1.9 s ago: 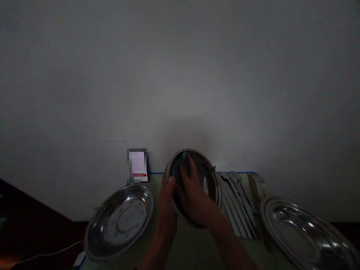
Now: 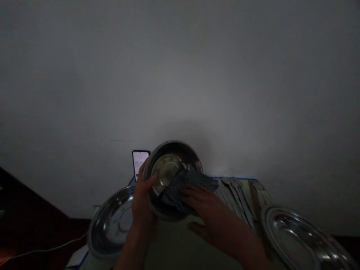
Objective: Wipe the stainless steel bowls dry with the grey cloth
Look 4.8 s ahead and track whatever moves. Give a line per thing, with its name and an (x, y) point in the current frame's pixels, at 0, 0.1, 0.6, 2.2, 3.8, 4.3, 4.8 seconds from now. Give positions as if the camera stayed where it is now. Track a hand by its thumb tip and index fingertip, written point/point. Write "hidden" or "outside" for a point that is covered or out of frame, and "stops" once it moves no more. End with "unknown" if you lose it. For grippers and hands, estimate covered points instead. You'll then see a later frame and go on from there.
small stainless steel bowl: (173, 180) (167, 179) (175, 186) (171, 173) (171, 177) (174, 174) (195, 209)
grey cloth: (188, 187) (183, 187) (211, 174) (171, 196) (189, 183) (190, 174) (201, 175)
left hand: (155, 172)/(154, 157) (148, 171)/(150, 157) (160, 172)/(160, 159) (155, 172)/(150, 160) (156, 171)/(157, 160) (161, 183)/(150, 163) unknown
right hand: (187, 222)/(176, 198) (191, 213)/(172, 204) (225, 164)/(220, 161) (162, 209)/(154, 191) (184, 198)/(180, 192) (190, 177)/(202, 161) (203, 173)/(205, 167)

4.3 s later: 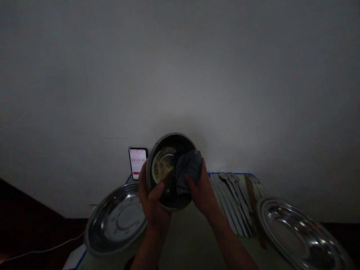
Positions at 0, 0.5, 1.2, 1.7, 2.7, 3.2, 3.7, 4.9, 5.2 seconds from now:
small stainless steel bowl: (172, 171) (193, 205) (188, 191) (190, 167) (188, 180) (193, 170) (194, 210) (190, 164) (194, 198)
grey cloth: (188, 170) (199, 171) (204, 173) (208, 170) (208, 172) (211, 169) (204, 181) (209, 173) (216, 189)
right hand: (188, 174)/(200, 158) (201, 169)/(203, 164) (204, 167)/(206, 167) (213, 159)/(218, 163) (211, 164)/(214, 165) (215, 160)/(218, 163) (207, 173)/(205, 170) (215, 158)/(220, 162) (209, 173)/(212, 170)

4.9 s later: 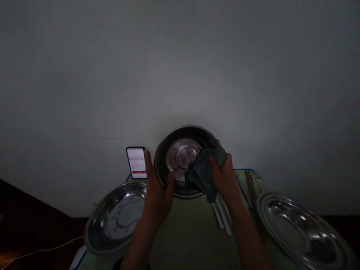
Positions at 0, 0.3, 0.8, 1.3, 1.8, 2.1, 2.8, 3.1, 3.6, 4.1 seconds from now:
small stainless steel bowl: (186, 161) (191, 196) (187, 165) (187, 189) (186, 204) (185, 173) (184, 164) (192, 213) (180, 159) (191, 218)
grey cloth: (206, 170) (213, 186) (207, 170) (210, 180) (211, 189) (204, 177) (205, 161) (202, 176) (204, 161) (195, 181)
left hand: (172, 174)/(146, 150) (171, 184)/(176, 160) (172, 178)/(154, 149) (174, 186)/(166, 155) (168, 200)/(177, 171) (175, 183)/(158, 150) (173, 180)/(153, 150) (171, 200)/(178, 167) (173, 174)/(138, 157) (175, 193)/(183, 167)
right hand: (211, 155)/(217, 158) (206, 169)/(209, 167) (211, 156)/(217, 158) (205, 165)/(210, 164) (201, 174)/(206, 171) (206, 160)/(212, 160) (206, 158)/(206, 157) (200, 172)/(198, 168) (206, 157)/(207, 155) (198, 180)/(193, 179)

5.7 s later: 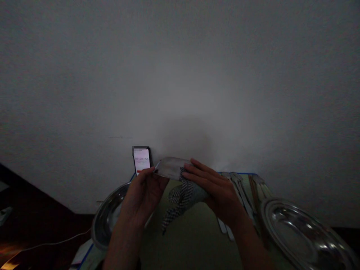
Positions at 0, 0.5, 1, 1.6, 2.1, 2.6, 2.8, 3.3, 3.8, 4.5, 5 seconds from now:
small stainless steel bowl: (173, 170) (176, 175) (185, 178) (181, 178) (174, 168) (191, 179) (191, 185) (172, 174) (184, 170) (187, 202) (182, 194)
grey cloth: (184, 199) (183, 183) (182, 169) (213, 164) (193, 165) (191, 164) (196, 170) (194, 170) (184, 167) (195, 191) (217, 180)
left hand: (159, 167)/(163, 161) (166, 168)/(169, 174) (171, 188)/(170, 191) (158, 165)/(161, 183) (149, 165)/(162, 155) (181, 175)/(187, 191) (177, 172)/(178, 195) (146, 166)/(157, 159) (171, 174)/(175, 186) (185, 183)/(175, 207) (150, 168)/(150, 186)

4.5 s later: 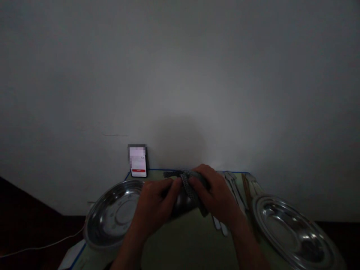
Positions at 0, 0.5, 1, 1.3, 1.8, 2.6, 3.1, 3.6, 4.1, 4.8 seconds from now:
small stainless steel bowl: (184, 198) (180, 190) (193, 197) (183, 210) (181, 205) (183, 204) (184, 187) (181, 202) (176, 167) (182, 186)
grey cloth: (192, 187) (213, 176) (215, 183) (199, 200) (207, 198) (210, 189) (217, 175) (211, 185) (204, 178) (215, 172)
left hand: (183, 180)/(173, 203) (149, 164)/(148, 183) unknown
right hand: (190, 177)/(189, 180) (211, 162)/(206, 175) (210, 167)/(209, 178) (190, 188)/(193, 193) (199, 180)/(204, 192) (201, 172)/(205, 184) (210, 160)/(202, 165) (201, 167)/(199, 177) (209, 161)/(200, 157) (211, 158)/(202, 159)

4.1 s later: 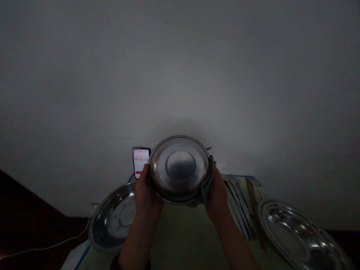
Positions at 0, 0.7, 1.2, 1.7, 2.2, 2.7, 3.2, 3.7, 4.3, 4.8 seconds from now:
small stainless steel bowl: (179, 170) (186, 189) (184, 168) (180, 169) (188, 187) (181, 178) (176, 169) (189, 181) (197, 196) (185, 186)
grey cloth: (208, 181) (218, 176) (219, 167) (186, 169) (193, 169) (207, 168) (193, 168) (198, 165) (231, 167) (216, 173)
left hand: (151, 165)/(156, 161) (158, 162)/(163, 174) (152, 165)/(162, 158) (173, 177)/(169, 171) (185, 178)/(182, 196) (152, 160)/(163, 168) (152, 164)/(168, 157) (185, 175)/(185, 192) (195, 183)/(186, 205) (152, 164)/(156, 177)
right hand: (213, 165)/(203, 160) (214, 161)/(205, 162) (221, 161)/(214, 158) (182, 193)/(181, 166) (195, 182)/(192, 158) (214, 165)/(209, 151) (188, 183)/(187, 161) (190, 185)/(186, 163) (235, 164)/(227, 152) (217, 162)/(208, 172)

